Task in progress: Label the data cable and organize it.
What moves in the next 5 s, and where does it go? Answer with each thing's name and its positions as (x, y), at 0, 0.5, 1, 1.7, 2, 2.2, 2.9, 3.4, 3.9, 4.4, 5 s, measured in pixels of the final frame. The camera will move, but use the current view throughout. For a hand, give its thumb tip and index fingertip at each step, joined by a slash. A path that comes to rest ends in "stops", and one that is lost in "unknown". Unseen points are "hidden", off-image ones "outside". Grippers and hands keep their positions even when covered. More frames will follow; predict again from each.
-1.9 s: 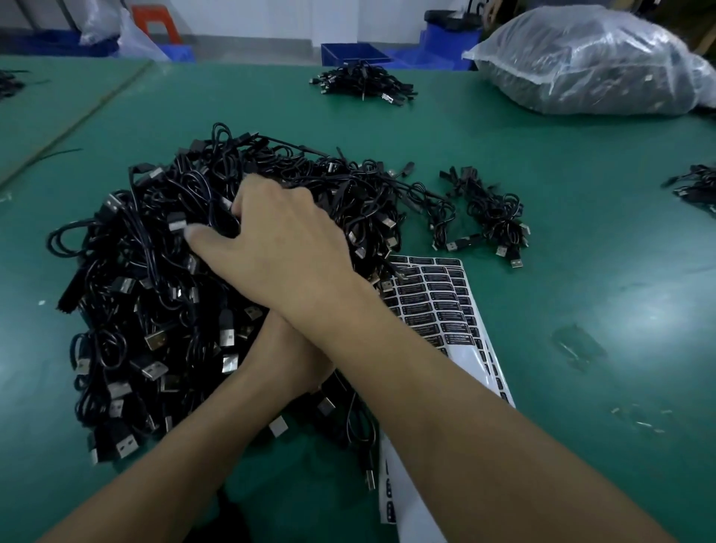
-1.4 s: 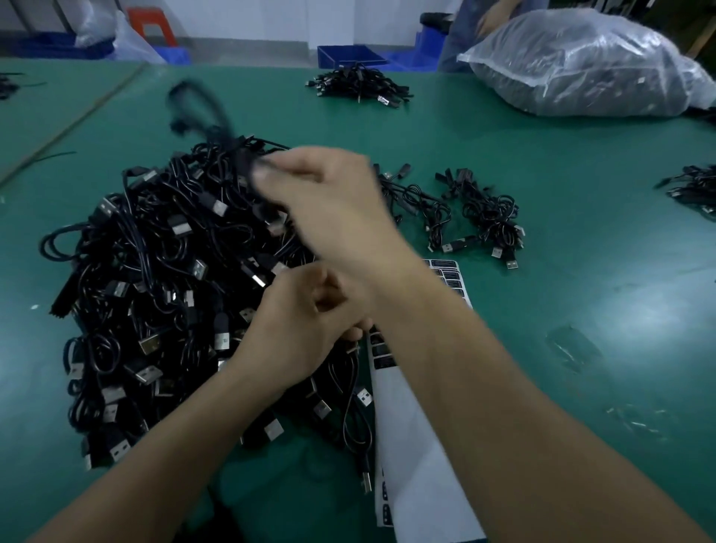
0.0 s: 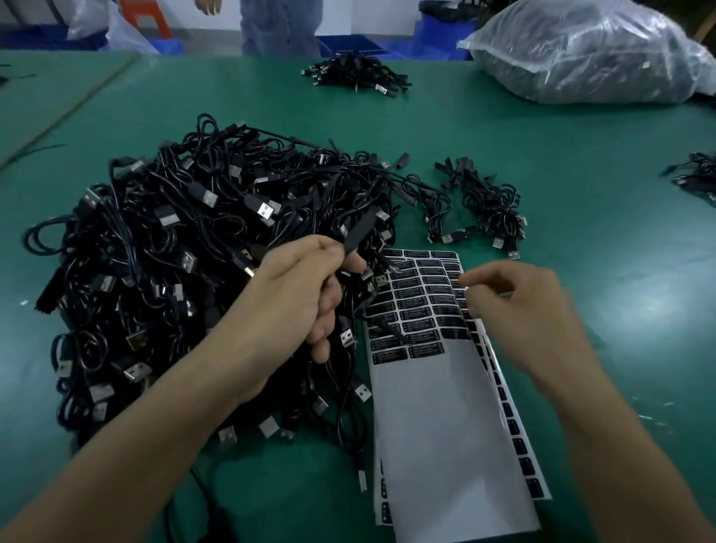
coiled black USB cable: (339, 269) (399, 302) (385, 295) (395, 305) (394, 306) (392, 303) (386, 301) (387, 302) (388, 305) (349, 274) (323, 257)
white sheet of black labels: (436, 386) (436, 383) (449, 389) (434, 392) (430, 396) (425, 396) (426, 394) (422, 394) (422, 394) (430, 391) (421, 390)
small black label sticker: hidden hidden hidden hidden hidden hidden hidden hidden hidden (392, 324) (379, 296)
left hand: (336, 246)/(366, 269) (399, 307)/(397, 347) (439, 375)/(390, 331) (439, 375)/(397, 346) (439, 364)/(394, 345) (428, 361)/(388, 343) (402, 342)/(368, 344) (430, 365)/(392, 344) (407, 352)/(372, 345) (377, 318)/(337, 316) (366, 296)/(321, 295)
right hand: (472, 288)/(455, 288) (484, 255)/(470, 256) (435, 318)/(435, 321) (416, 341)/(419, 330) (409, 343)/(413, 326) (407, 344)/(408, 323) (413, 339)/(413, 325) (414, 359)/(411, 324) (414, 354)/(411, 325) (429, 349)/(452, 316) (385, 326)/(385, 301)

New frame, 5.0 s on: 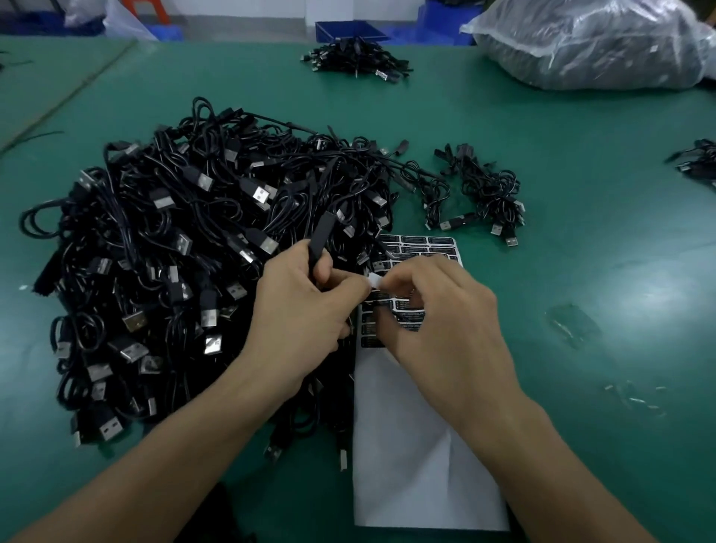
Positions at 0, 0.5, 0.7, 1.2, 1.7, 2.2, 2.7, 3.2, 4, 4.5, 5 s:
coiled black USB cable: (319, 241) (320, 240) (333, 235) (342, 240) (362, 254) (365, 261) (366, 262) stops
small black label sticker: (375, 280) (373, 269) (395, 239) (405, 242) (386, 249) (371, 255) stops
left hand: (362, 280)/(317, 278) (366, 267)/(327, 279) (333, 250)/(360, 288) (339, 252)/(360, 252) (362, 266)/(365, 270) (368, 277)/(370, 271) (372, 280)/(368, 276) stops
right hand: (381, 309)/(381, 285) (385, 286)/(376, 273) (404, 245)/(392, 237) (401, 252)/(413, 224) (388, 254)/(393, 243) (373, 257)/(381, 250) (376, 256)/(383, 247) (378, 255)/(376, 249) (377, 248)/(379, 246) (374, 254)/(381, 245) (372, 253)/(382, 247)

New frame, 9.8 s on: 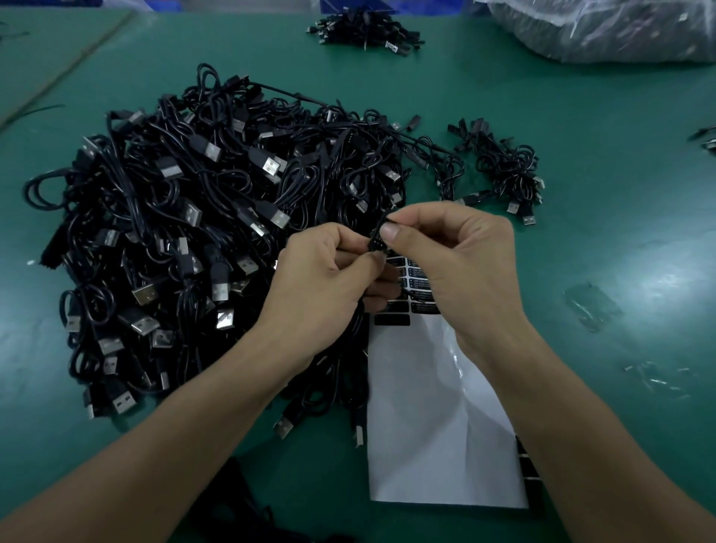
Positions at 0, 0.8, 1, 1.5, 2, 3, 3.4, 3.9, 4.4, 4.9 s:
right hand: (383, 230)/(386, 222) (381, 228)/(393, 219) (381, 228)/(392, 219) (381, 227)/(393, 220) (382, 227)/(393, 220) (383, 230)/(394, 220) (383, 227)/(395, 219) (383, 230)/(394, 222) (377, 229)/(407, 203) (383, 233)/(396, 224)

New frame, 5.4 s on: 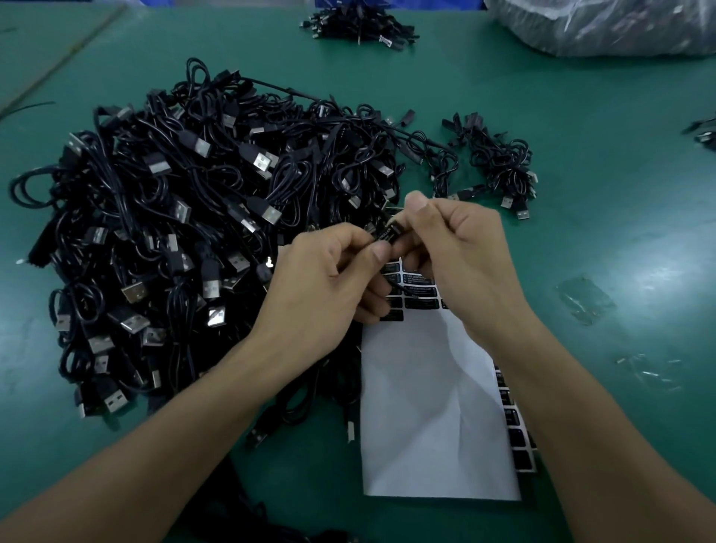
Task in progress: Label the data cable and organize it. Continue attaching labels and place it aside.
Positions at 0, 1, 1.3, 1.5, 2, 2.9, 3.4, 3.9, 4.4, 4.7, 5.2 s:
coiled black USB cable: (386, 236) (316, 245) (340, 226) (458, 160) (490, 146) stops
white sheet of black labels: (423, 346) (423, 346) (423, 346) (423, 346) (423, 346) (423, 346) (423, 346) (423, 346) (423, 346) (427, 340) (438, 344)
small black label sticker: (392, 231) (318, 142) (270, 118) (470, 93) hidden hidden hidden hidden hidden hidden hidden
coiled black USB cable: hidden hidden hidden hidden hidden (372, 155) (370, 162) (308, 193) (394, 233) (387, 253) (385, 270)
left hand: (381, 246)/(391, 265) (323, 161)/(322, 183) (283, 133)/(295, 164) (313, 170)/(312, 181) (359, 216)/(355, 230) (380, 255)/(359, 281) (370, 198)/(333, 223) (323, 173)/(358, 212) (380, 229)/(405, 267) (387, 264)/(381, 289) (432, 330)/(385, 292)
right hand: (403, 200)/(390, 234) (310, 325)/(319, 290) (322, 262)/(313, 277) (439, 174)/(430, 190) (497, 129)/(500, 154) (351, 149)/(360, 161) (375, 132)/(401, 102) (389, 251)/(384, 239) (481, 225)/(472, 228) (495, 216)/(481, 219) (421, 312)/(416, 276)

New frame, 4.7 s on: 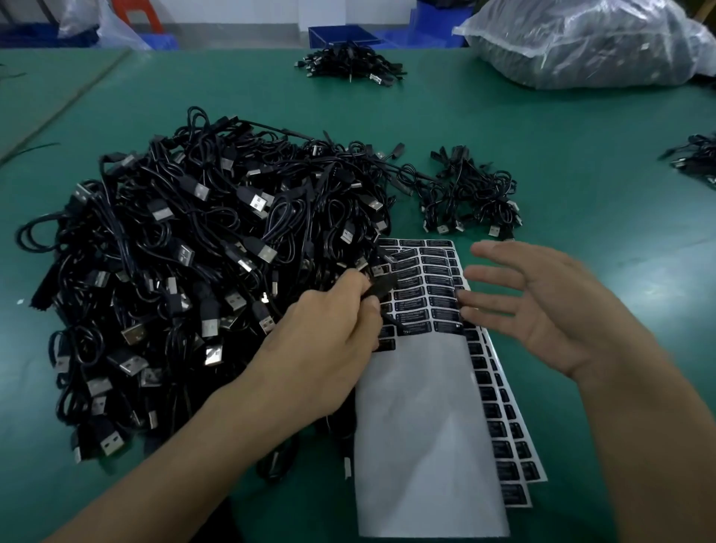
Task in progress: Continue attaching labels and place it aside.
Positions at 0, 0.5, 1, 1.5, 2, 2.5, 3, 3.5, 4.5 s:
white sheet of black labels: (420, 372) (430, 375) (429, 373) (419, 369) (421, 376) (405, 399) stops
coiled black USB cable: (378, 287) (376, 304) (369, 294) (361, 290) (342, 271) (314, 256) (322, 259) (366, 270) (362, 267)
small black label sticker: hidden hidden hidden hidden hidden (377, 312) (383, 278) (414, 262) (410, 264)
left hand: (378, 298)/(374, 321) (423, 361)/(377, 325) (417, 350)/(369, 325) (392, 341)/(353, 326) (358, 324)/(333, 311) (359, 298)/(316, 286) (371, 265)/(338, 295) (368, 282)/(385, 289) (359, 242)/(389, 274)
right hand: (480, 250)/(468, 250) (413, 342)/(408, 306) (415, 344)/(407, 316) (406, 335)/(408, 312) (399, 335)/(439, 274) (364, 343)/(365, 300) (392, 302)/(378, 273) (403, 268)/(405, 253) (409, 272)/(416, 260)

